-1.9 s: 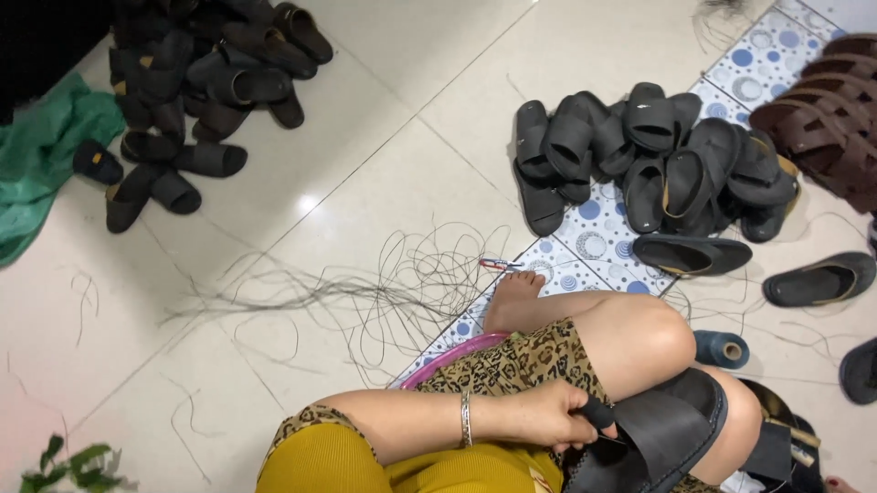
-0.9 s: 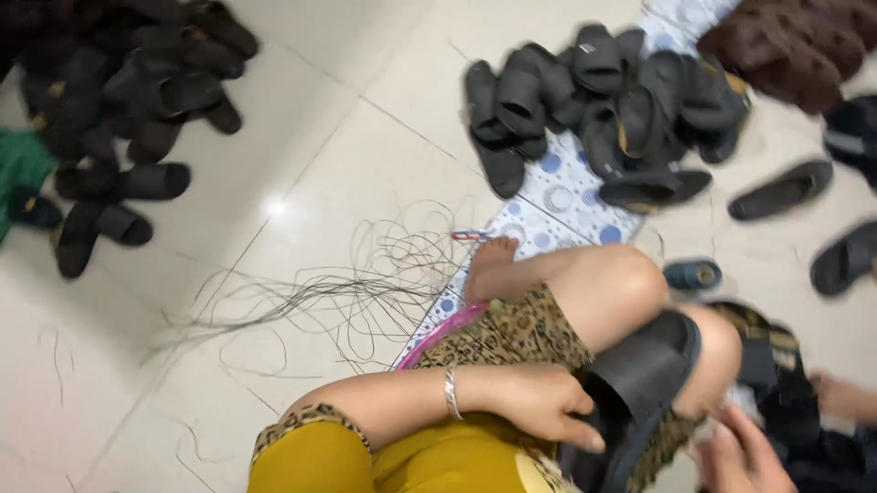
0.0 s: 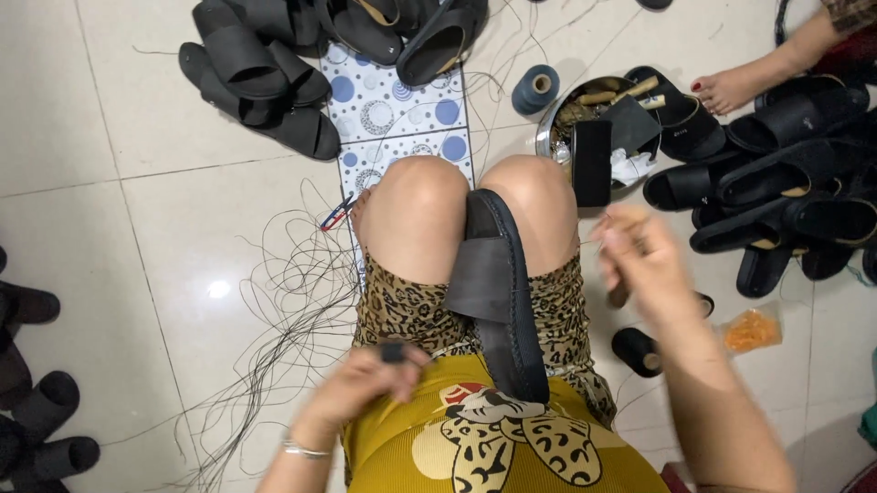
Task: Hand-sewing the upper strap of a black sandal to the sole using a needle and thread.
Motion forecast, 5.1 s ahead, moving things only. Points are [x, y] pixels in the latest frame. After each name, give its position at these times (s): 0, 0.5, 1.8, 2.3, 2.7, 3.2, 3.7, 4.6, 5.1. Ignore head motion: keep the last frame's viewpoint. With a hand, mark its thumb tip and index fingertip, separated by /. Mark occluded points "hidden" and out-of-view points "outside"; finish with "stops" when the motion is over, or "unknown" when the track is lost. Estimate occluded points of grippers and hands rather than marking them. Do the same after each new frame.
black slide sandal: [496, 294] [500, 292] [500, 278] [466, 243] [456, 240] [479, 235] [474, 238] stops
wooden-handled sewing awl: [617, 285] [564, 289] [562, 268] stops
black sewing thread: [565, 255] [549, 277] hidden hidden hidden [428, 253] [432, 269] stops
left hand: [410, 378]/[405, 398] [503, 351]/[471, 251] [484, 325]/[449, 282] unknown
right hand: [609, 233]/[607, 216] [566, 316]/[527, 286] [528, 332]/[519, 322] [477, 337]/[469, 326] [472, 331]/[468, 325] [491, 327]/[483, 321] stops

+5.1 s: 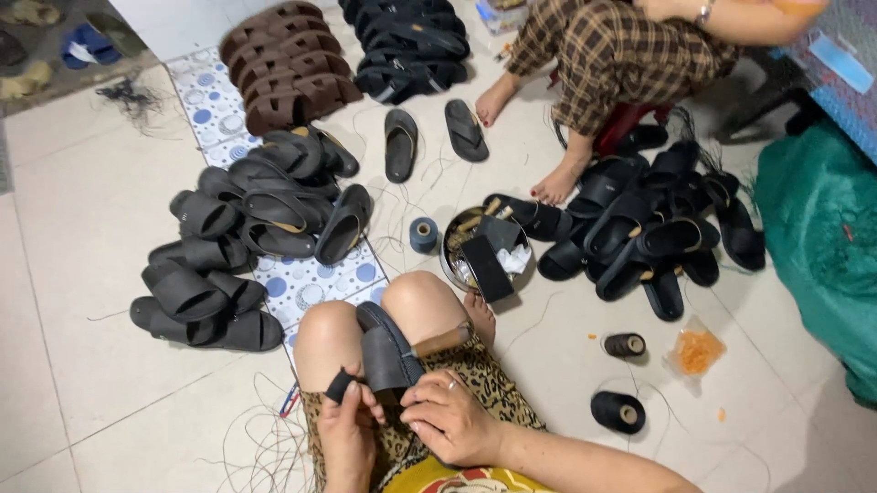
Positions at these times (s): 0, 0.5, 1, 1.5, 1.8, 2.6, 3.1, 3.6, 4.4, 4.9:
black slide sandal: [389, 356] [387, 352] [389, 352] [396, 366] [407, 384] stops
wooden-handled sewing awl: [440, 342] [440, 342] [440, 342] [440, 342] [426, 362] [443, 366] [476, 384] [465, 357] [486, 362] [451, 353]
black sewing thread: [373, 397] [372, 398] [372, 398] [385, 427] [396, 451] [411, 422] [448, 379] [441, 364] [445, 360] [433, 369]
left hand: [352, 385]/[352, 367] [338, 389]/[351, 364] [337, 388]/[350, 362] [385, 434]/[374, 437] [375, 461]/[377, 451] [413, 409]/[413, 428] [373, 437]/[375, 438] [336, 442]/[335, 441] [442, 479]/[426, 483] [414, 447]/[388, 485]
right hand: [413, 418]/[403, 415] [412, 418]/[403, 414] [411, 418]/[404, 414] [418, 429]/[409, 423] [425, 375]/[416, 365] [470, 374]/[431, 365] [457, 404]/[465, 420] [454, 356]/[451, 358] [469, 363]/[458, 337] [438, 343]/[444, 370]

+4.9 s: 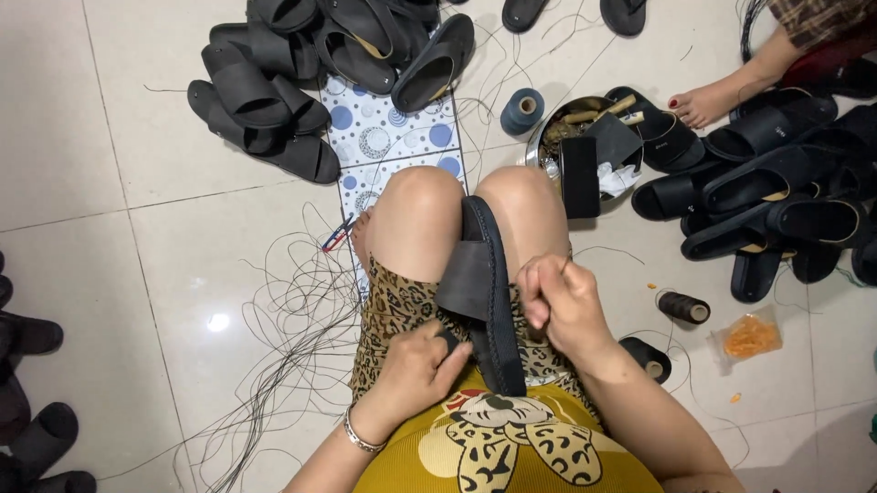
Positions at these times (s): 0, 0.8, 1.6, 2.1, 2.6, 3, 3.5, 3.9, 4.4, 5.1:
wooden-handled sewing awl: [555, 285] [557, 271] [551, 288] [541, 286] [537, 274] [559, 279] [589, 286] [586, 341] [532, 299] [660, 274]
black sewing thread: [518, 288] hidden hidden hidden hidden hidden hidden [528, 302] [516, 288] [568, 269]
left hand: [469, 352]/[432, 374] [176, 265]/[165, 252] [499, 333]/[478, 236] [503, 332]/[485, 238] [421, 330]/[416, 327] [469, 342]/[467, 335] [474, 319]/[467, 328] [441, 338]/[450, 324] [427, 342]/[440, 330] [454, 352]/[430, 378]
right hand: [541, 267]/[535, 296] [537, 295]/[515, 260] [550, 310]/[519, 290] [551, 307]/[521, 291] [507, 287]/[523, 287] [504, 286]/[509, 282] [589, 311]/[540, 286] [544, 347]/[552, 359] [530, 289]/[526, 273] [647, 254]/[647, 234]

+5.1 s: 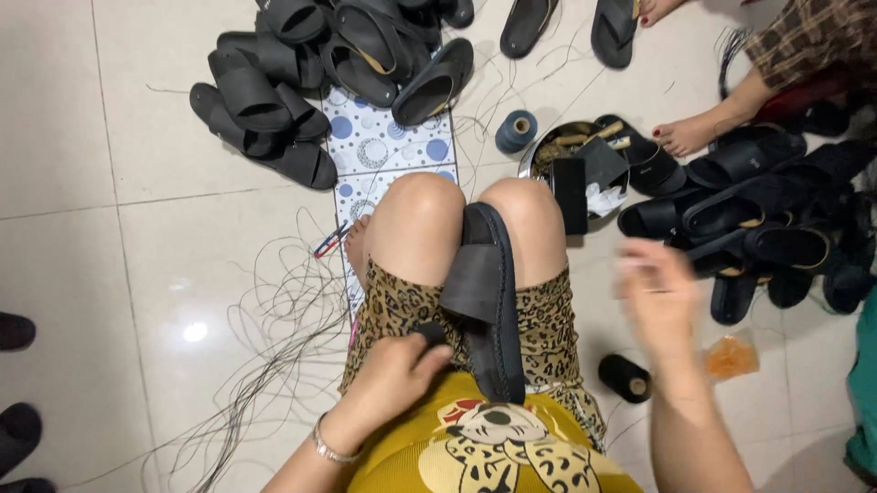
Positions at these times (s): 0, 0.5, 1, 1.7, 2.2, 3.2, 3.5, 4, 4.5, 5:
wooden-handled sewing awl: [650, 281] [562, 291] [558, 289] [604, 288] [544, 287] [513, 289] stops
black sewing thread: [562, 274] [510, 280] [524, 284] hidden hidden hidden hidden hidden hidden hidden
left hand: [448, 352]/[424, 377] [470, 351]/[426, 363] [453, 380]/[433, 394] [235, 252]/[186, 206] [493, 340]/[491, 240] [499, 336]/[477, 256] [420, 344]/[413, 332] [431, 367]/[436, 358] [475, 311]/[465, 308] [468, 324]/[461, 325]
right hand: [637, 262]/[637, 243] [536, 290]/[519, 302] [555, 256]/[547, 283] [595, 278]/[589, 246] [548, 307]/[520, 291] [512, 295]/[505, 274] [515, 299]/[500, 245] [513, 296]/[494, 241] [509, 288]/[489, 245] [513, 302]/[499, 256]

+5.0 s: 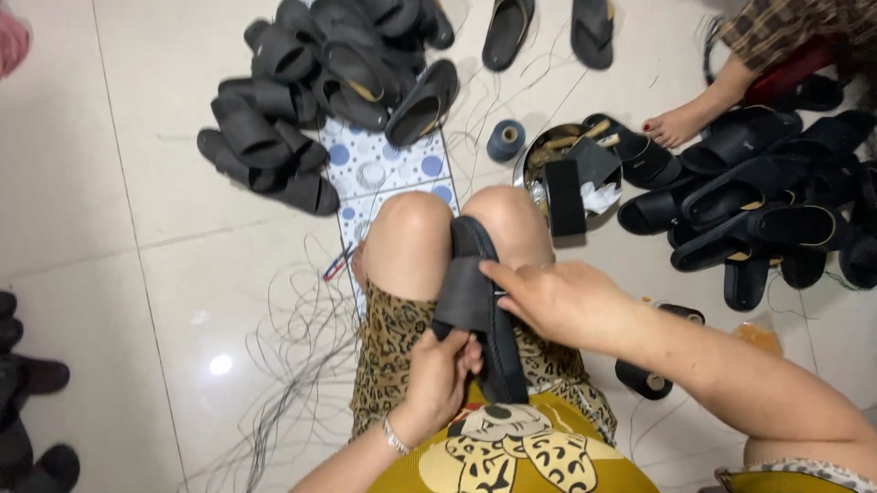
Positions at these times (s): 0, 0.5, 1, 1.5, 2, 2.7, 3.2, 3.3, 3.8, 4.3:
wooden-handled sewing awl: [502, 294] [513, 299] [584, 306] [549, 295] [550, 302] [551, 313] [543, 292] [536, 293] [599, 273] [535, 286]
black sewing thread: hidden hidden [531, 297] [521, 295] [574, 279] [511, 293] [501, 287] [504, 282] [528, 257] [525, 252]
left hand: [467, 333]/[460, 334] [477, 328]/[476, 332] [439, 348]/[436, 349] [411, 352]/[410, 345] [282, 336]/[279, 335] [480, 392]/[495, 384] [447, 375]/[406, 394] [448, 393]/[417, 418] [307, 315]/[260, 291] [495, 336]/[475, 247]
right hand: [504, 307]/[486, 263] [516, 306]/[495, 271] [570, 317]/[563, 312] [550, 318]/[532, 302] [777, 203]/[777, 205] [518, 310]/[511, 300] [515, 282]/[511, 295] [514, 272]/[519, 286] [582, 278]/[559, 247] [542, 297]/[511, 290]

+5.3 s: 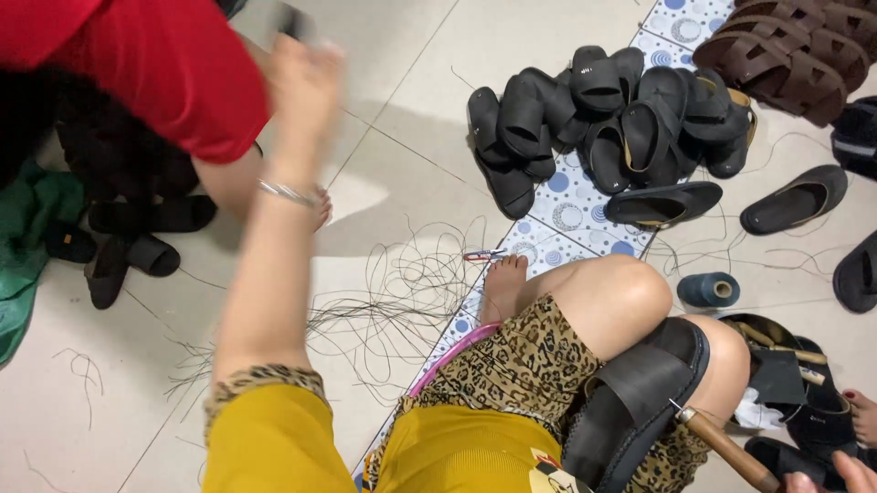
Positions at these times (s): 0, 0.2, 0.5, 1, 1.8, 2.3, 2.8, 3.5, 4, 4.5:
black slide sandal: [634, 404] [634, 404] [634, 404] [634, 397] [615, 400] [629, 400] [637, 395] stops
wooden-handled sewing awl: [726, 446] [726, 446] [726, 446] [685, 405] outside [775, 465] [752, 450] [725, 432] stops
black sewing thread: hidden hidden hidden hidden [705, 464] [710, 423] [703, 415] [704, 399] stops
left hand: [329, 56]/[314, 62] [534, 237]/[532, 223] [571, 390]/[534, 389] [595, 433]/[599, 430] [609, 416]/[602, 418] [589, 397]/[600, 394] [593, 391]/[605, 390] [582, 385]/[593, 383] stops
right hand: [778, 437]/[805, 413] [809, 449]/[850, 431] [776, 484]/[791, 455] [681, 410]/[682, 407] outside [728, 452]/[731, 439] unknown

